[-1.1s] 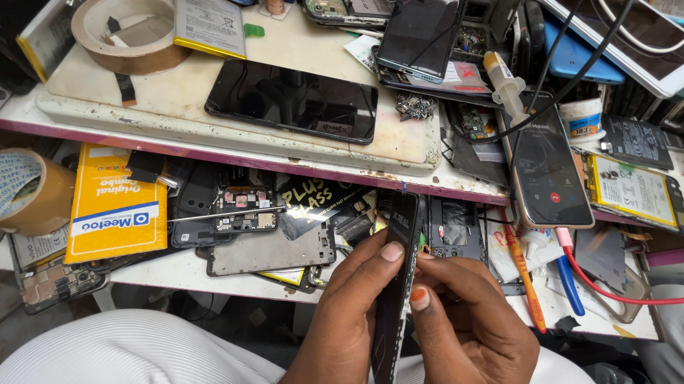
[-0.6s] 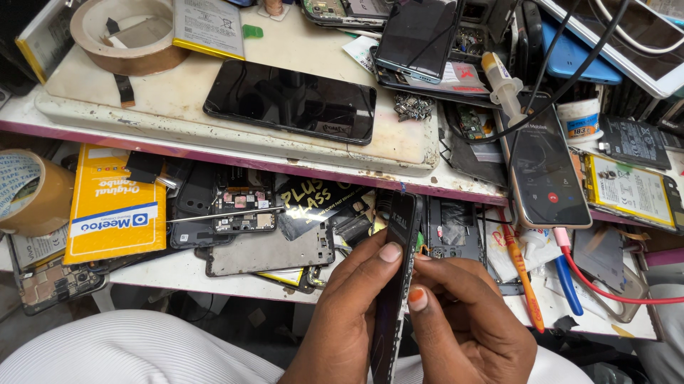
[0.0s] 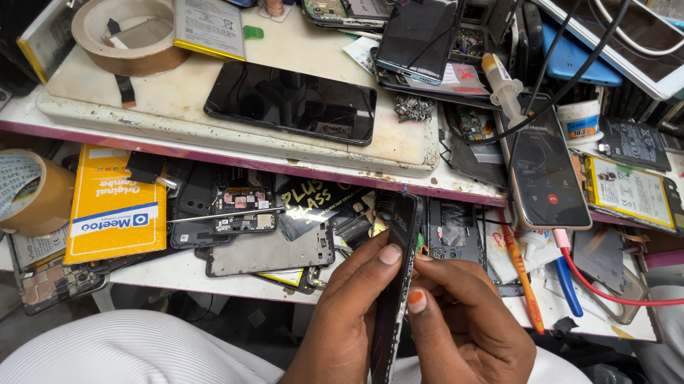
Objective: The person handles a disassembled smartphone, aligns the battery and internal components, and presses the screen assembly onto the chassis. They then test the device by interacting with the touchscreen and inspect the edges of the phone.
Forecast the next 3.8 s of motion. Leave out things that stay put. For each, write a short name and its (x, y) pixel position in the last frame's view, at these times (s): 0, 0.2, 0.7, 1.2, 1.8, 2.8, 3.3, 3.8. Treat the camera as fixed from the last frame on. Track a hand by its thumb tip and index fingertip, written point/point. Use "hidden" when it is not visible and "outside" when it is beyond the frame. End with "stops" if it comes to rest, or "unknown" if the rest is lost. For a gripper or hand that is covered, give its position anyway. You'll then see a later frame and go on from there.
black smartphone: (395, 289) (396, 289) (396, 291) (395, 293) (392, 292) (374, 271) (369, 269) (365, 269)
left hand: (388, 246)/(418, 234) (388, 248)/(419, 235) (391, 252)/(424, 239) (386, 253)/(418, 237) (385, 253)/(419, 241) (366, 255)/(379, 237) (360, 259)/(375, 242) (356, 261)/(373, 244)
right hand: (414, 293)/(424, 260) (414, 293)/(424, 260) (416, 298)/(428, 265) (414, 299)/(425, 263) (413, 300)/(425, 267) (403, 287)/(402, 263) (398, 283)/(399, 265) (395, 284)/(393, 265)

